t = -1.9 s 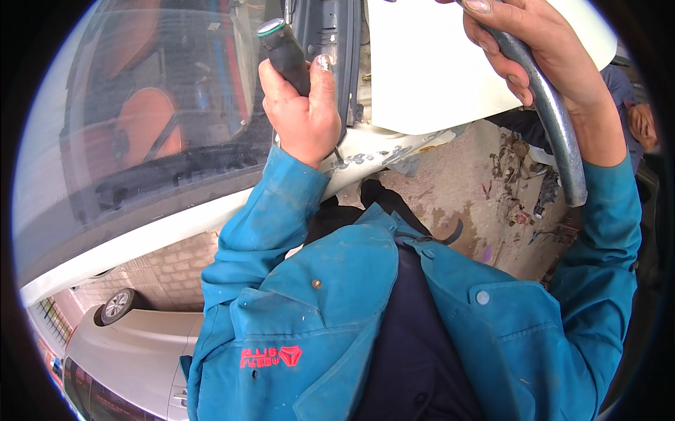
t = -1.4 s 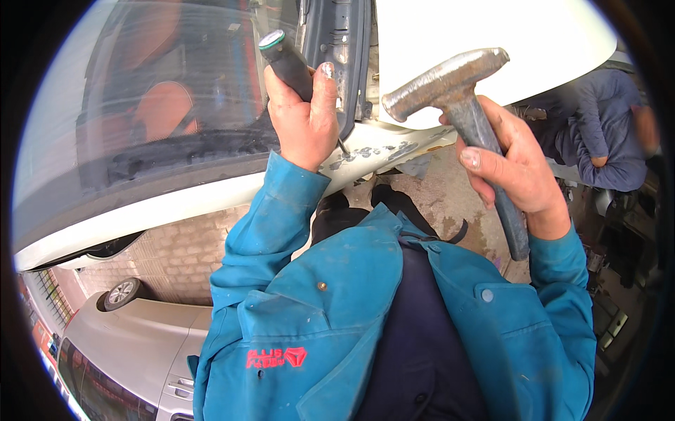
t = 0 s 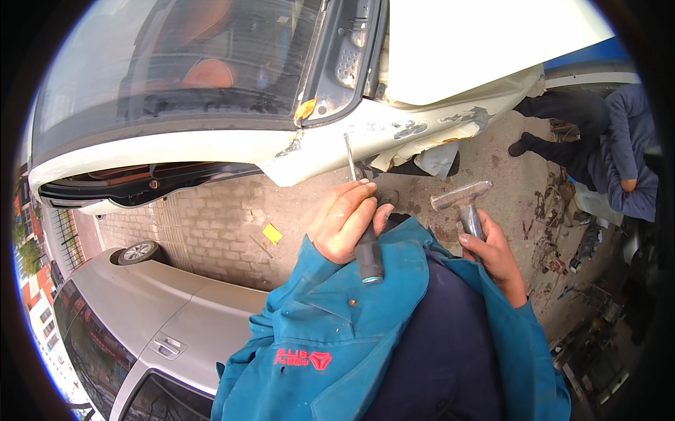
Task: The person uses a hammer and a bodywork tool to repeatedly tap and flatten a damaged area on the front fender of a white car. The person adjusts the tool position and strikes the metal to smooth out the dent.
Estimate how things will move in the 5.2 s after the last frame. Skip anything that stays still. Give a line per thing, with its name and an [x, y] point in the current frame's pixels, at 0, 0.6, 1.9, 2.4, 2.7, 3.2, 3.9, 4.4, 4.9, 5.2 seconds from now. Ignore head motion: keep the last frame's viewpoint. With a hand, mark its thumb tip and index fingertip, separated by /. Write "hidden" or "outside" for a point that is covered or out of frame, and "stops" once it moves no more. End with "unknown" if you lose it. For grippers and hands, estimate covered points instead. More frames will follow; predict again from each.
black-handled screwdriver with teal ring: [366, 244] [365, 242] [391, 210] [393, 203] [398, 206] [395, 203] [404, 200] [405, 176] [412, 167] [407, 162]
metal body hammer: [469, 216] [469, 217] [473, 270] [439, 283] [485, 318] [447, 277] [465, 269] [472, 256] [484, 240] [479, 225]
left hand: [385, 205]/[374, 201] [384, 196]/[376, 196] [405, 172]/[385, 189] [404, 164]/[385, 182] [407, 166]/[387, 185] [406, 167]/[385, 184] [410, 162]/[392, 180] [415, 141]/[394, 165] [420, 133]/[400, 157] [413, 127]/[397, 153]
right hand: [461, 237]/[457, 217] [461, 237]/[458, 218] [448, 277]/[472, 253] [434, 276]/[445, 262] [445, 297]/[467, 289] [430, 268]/[442, 261] [440, 262]/[458, 255] [443, 261]/[458, 241] [452, 251]/[465, 228] [451, 243]/[463, 223]

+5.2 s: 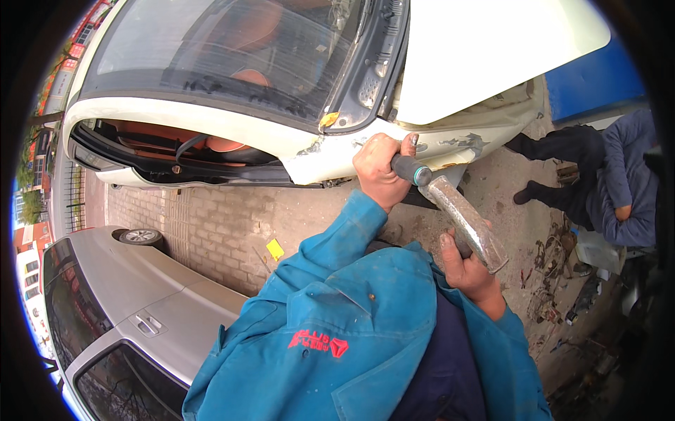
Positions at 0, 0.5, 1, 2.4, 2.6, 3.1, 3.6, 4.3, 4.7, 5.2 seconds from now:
black-handled screwdriver with teal ring: [405, 167] [412, 176] [416, 177] [426, 175] [428, 178] [426, 167] [424, 167] [421, 183] [416, 173] [400, 168]
metal body hammer: [465, 229] [523, 263] [521, 267] [490, 233] [488, 233] [493, 235] [526, 235] [506, 223] [495, 226] [464, 210]
left hand: [413, 139]/[397, 159] [418, 146]/[402, 165] [420, 145]/[403, 164] [427, 148]/[409, 163] [433, 151]/[411, 165] [429, 143]/[409, 159] [430, 140]/[409, 159] [426, 155]/[404, 171] [421, 146]/[398, 162] [406, 139]/[385, 158]
right hand: [439, 244]/[451, 227] [490, 256]/[494, 237] [483, 251]/[484, 234] [468, 233]/[461, 250] [465, 233]/[458, 249] [468, 237]/[464, 244] [497, 233]/[499, 211] [477, 219]/[469, 237] [463, 229]/[465, 223] [440, 225]/[449, 208]

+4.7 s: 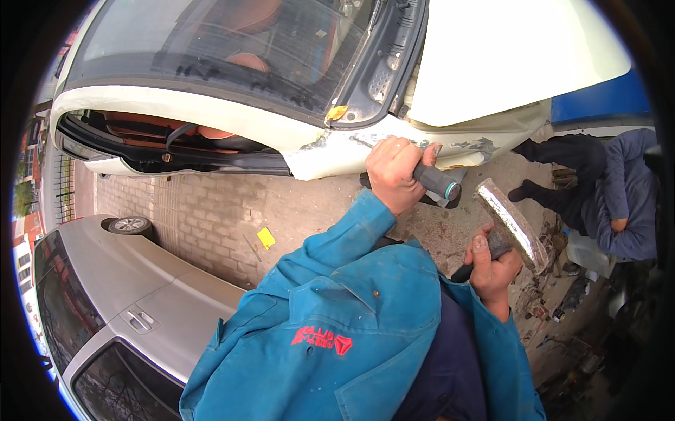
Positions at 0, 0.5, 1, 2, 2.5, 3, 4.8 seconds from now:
black-handled screwdriver with teal ring: [429, 178] [413, 172] [419, 179] [418, 153] [415, 162] [409, 163] [406, 161]
metal body hammer: [503, 236] [475, 218] [490, 233] [535, 238] [505, 211] [482, 208] [482, 211]
left hand: [435, 150]/[412, 165] [420, 141]/[398, 159] [422, 147]/[403, 164] [421, 123]/[406, 143] [421, 132]/[404, 153] [416, 132]/[397, 154] [409, 129]/[390, 151]
right hand: [473, 237]/[473, 231] [450, 232]/[460, 216] [461, 239]/[461, 230] [506, 230]/[511, 208] [477, 216]/[475, 205] [452, 222]/[459, 209] [447, 220]/[454, 205]

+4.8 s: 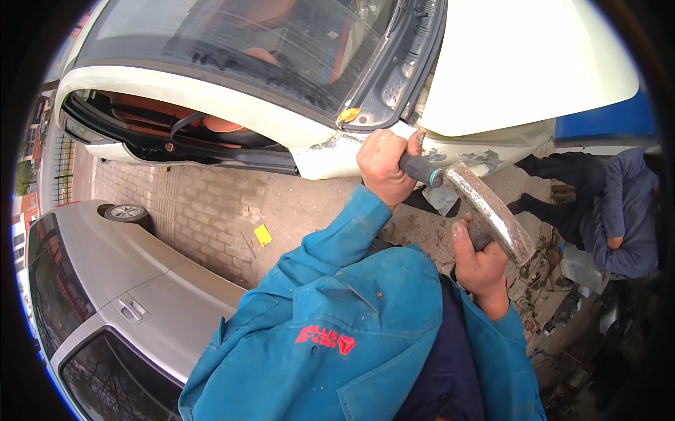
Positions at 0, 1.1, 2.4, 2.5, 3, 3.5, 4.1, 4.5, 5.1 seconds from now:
black-handled screwdriver with teal ring: [416, 167] [411, 165] [421, 181] [420, 177] [419, 179] [419, 174] [415, 177] [425, 208] [433, 224]
metal body hammer: [486, 221] [486, 222] [491, 233] [496, 237] [511, 242] [502, 245] [498, 234] [500, 245] [481, 262]
left hand: [421, 137]/[401, 157] [418, 134]/[399, 156] [425, 149]/[404, 167] [424, 146]/[403, 165] [424, 149]/[403, 167] [424, 144]/[404, 163] [421, 144]/[400, 164] [436, 176]/[412, 189] [455, 201]/[428, 200]
right hand: [452, 228]/[460, 213] [456, 231]/[465, 213] [455, 240]/[460, 229] [461, 242]/[466, 227] [476, 238]/[481, 220] [465, 245]/[472, 227] [466, 237]/[472, 220] [468, 249]/[475, 237] [457, 263]/[472, 252]

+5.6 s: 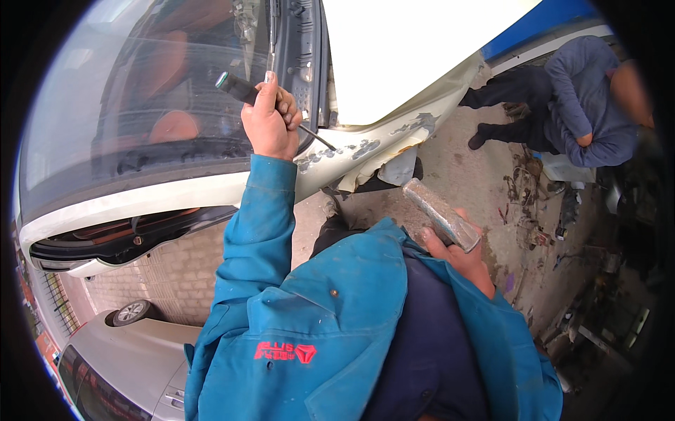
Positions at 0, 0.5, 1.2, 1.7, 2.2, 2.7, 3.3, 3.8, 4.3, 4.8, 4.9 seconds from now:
black-handled screwdriver with teal ring: [249, 94] [287, 139] [452, 202] [468, 174] [466, 153] [463, 149] [456, 153] [472, 163] [483, 139] [494, 152] [492, 149]
metal body hammer: [441, 218] [435, 214] [496, 187] [508, 187] [520, 196] [517, 181] [537, 188] [517, 188] [521, 186] stops
left hand: [268, 74]/[275, 104] [303, 112]/[321, 138] [457, 179]/[453, 177] [477, 164]/[462, 161] [470, 143]/[456, 147] [466, 139]/[453, 142] [459, 144]/[448, 147] [477, 148]/[463, 154] [488, 123]/[474, 133] [496, 134]/[481, 142] [495, 133]/[481, 140]
right hand: [422, 233]/[433, 218] [422, 229]/[434, 214] [485, 201]/[483, 188] [496, 199]/[496, 197] [502, 201]/[500, 202] [510, 190]/[507, 193] [517, 192]/[516, 186] [503, 197]/[500, 191] [507, 194]/[506, 192] [510, 194]/[510, 194] [510, 196]/[510, 196]

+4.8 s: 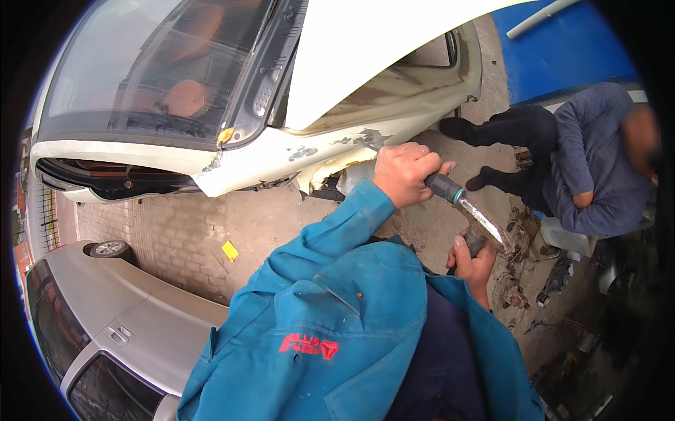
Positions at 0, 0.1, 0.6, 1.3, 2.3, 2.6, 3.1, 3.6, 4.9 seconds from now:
black-handled screwdriver with teal ring: [439, 184] [438, 180] [443, 198] [438, 194] [438, 186] [441, 184] [441, 200] [428, 191] [432, 176]
metal body hammer: [479, 234] [477, 234] [478, 240] [475, 245] [480, 248] [534, 273] [507, 240] [478, 247] [494, 237]
right hand: [455, 237]/[457, 237] [454, 239]/[456, 240] [453, 242]/[455, 242] [451, 245]/[455, 243] [456, 246]/[458, 245] [506, 258]/[506, 249] [479, 242]/[476, 243] [450, 252]/[454, 246] [465, 239]/[465, 237]

